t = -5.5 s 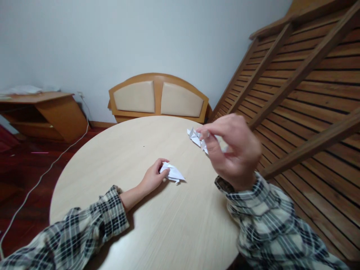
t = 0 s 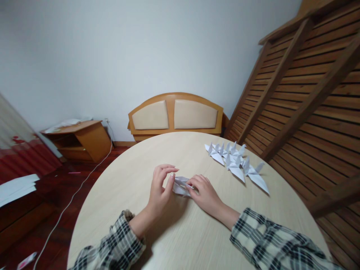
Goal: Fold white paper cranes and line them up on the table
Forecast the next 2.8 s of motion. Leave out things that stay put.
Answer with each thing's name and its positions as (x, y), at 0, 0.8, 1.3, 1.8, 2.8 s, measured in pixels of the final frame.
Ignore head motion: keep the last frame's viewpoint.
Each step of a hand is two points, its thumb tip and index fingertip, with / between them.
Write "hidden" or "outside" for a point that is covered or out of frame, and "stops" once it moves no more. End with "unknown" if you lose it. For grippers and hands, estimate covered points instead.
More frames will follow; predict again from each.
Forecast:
white paper crane: (181, 186) (184, 179) (188, 181) (186, 184) (185, 186)
right hand: (187, 187)/(186, 189) (195, 179)/(193, 185) (198, 180)/(197, 185) (198, 179)/(199, 178) (191, 187)/(195, 185)

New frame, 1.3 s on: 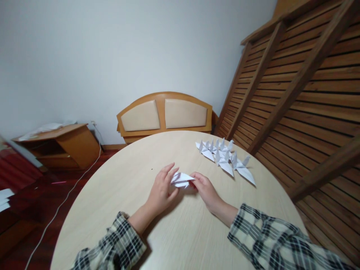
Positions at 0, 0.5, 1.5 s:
right hand: (190, 178)/(189, 183) (189, 177)/(190, 177) (183, 186)/(187, 184)

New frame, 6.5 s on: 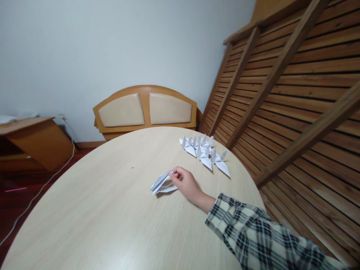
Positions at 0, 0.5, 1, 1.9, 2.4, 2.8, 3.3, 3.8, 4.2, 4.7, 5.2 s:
white paper crane: (162, 184) (162, 184) (163, 183) (158, 184) (159, 184) (151, 180) (154, 177) (155, 178) (155, 180) stops
right hand: (170, 175)/(168, 176) (170, 175)/(169, 176) (169, 174)/(169, 176) (167, 174)/(167, 177) (165, 175)/(166, 178) (163, 177)/(167, 182) (153, 187)/(156, 188) (160, 186)/(157, 183) (163, 186)/(159, 189) (161, 188)/(160, 187) (158, 187)/(157, 176)

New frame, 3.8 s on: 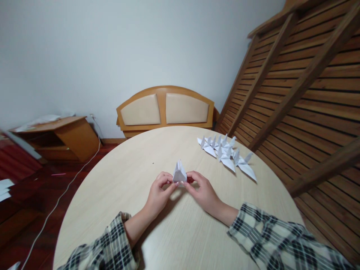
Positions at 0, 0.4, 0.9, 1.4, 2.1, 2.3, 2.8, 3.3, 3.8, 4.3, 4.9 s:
white paper crane: (179, 175) (179, 177) (179, 177) (180, 178) (176, 179) (176, 178) (177, 181) (179, 181) (180, 182) (176, 193) (176, 192)
left hand: (178, 183)/(178, 184) (178, 185)/(180, 185) (179, 185)/(180, 183) (178, 184)/(177, 186) (178, 185)/(174, 183) (181, 186)/(176, 180) (183, 187)/(177, 182) (184, 189)/(179, 182) (174, 177)/(179, 181) stops
right hand: (184, 183)/(182, 180) (187, 184)/(184, 186) (185, 185)/(185, 184) (182, 184)/(181, 173) (183, 188)/(179, 173) (182, 189)/(179, 174) (182, 189)/(179, 172) (185, 187)/(182, 181) (189, 187)/(184, 188) (187, 194)/(178, 195) (189, 186)/(183, 183)

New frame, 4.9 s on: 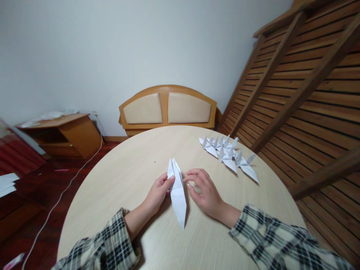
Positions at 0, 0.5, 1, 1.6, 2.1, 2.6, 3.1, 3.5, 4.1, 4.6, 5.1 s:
white paper crane: (177, 191) (181, 192) (176, 192) (181, 188) (177, 182) (175, 183) (180, 186) stops
left hand: (177, 177)/(178, 179) (181, 183)/(181, 177) (180, 183)/(181, 169) (181, 186)/(182, 175) (176, 177)/(174, 174) (177, 178)/(175, 174) (179, 181)/(182, 181) (177, 180)/(182, 179) (180, 182)/(182, 175) (181, 184)/(179, 174) (180, 184)/(177, 172)
right hand: (190, 185)/(184, 182) (192, 180)/(184, 172) (188, 185)/(182, 177) (191, 178)/(187, 178) (186, 184)/(184, 184) (186, 183)/(184, 184) (184, 186)/(179, 178) (182, 188)/(175, 181) (185, 187)/(182, 178) (188, 185)/(183, 176) (187, 180)/(188, 181)

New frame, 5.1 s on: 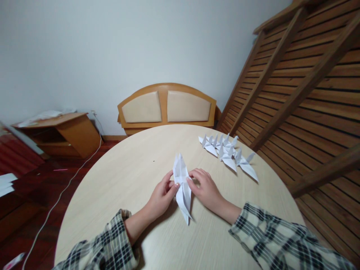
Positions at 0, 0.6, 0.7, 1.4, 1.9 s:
left hand: (180, 183)/(177, 171) (179, 182)/(176, 177) (180, 183)/(175, 177) (177, 181)/(176, 173) (174, 175)/(171, 181)

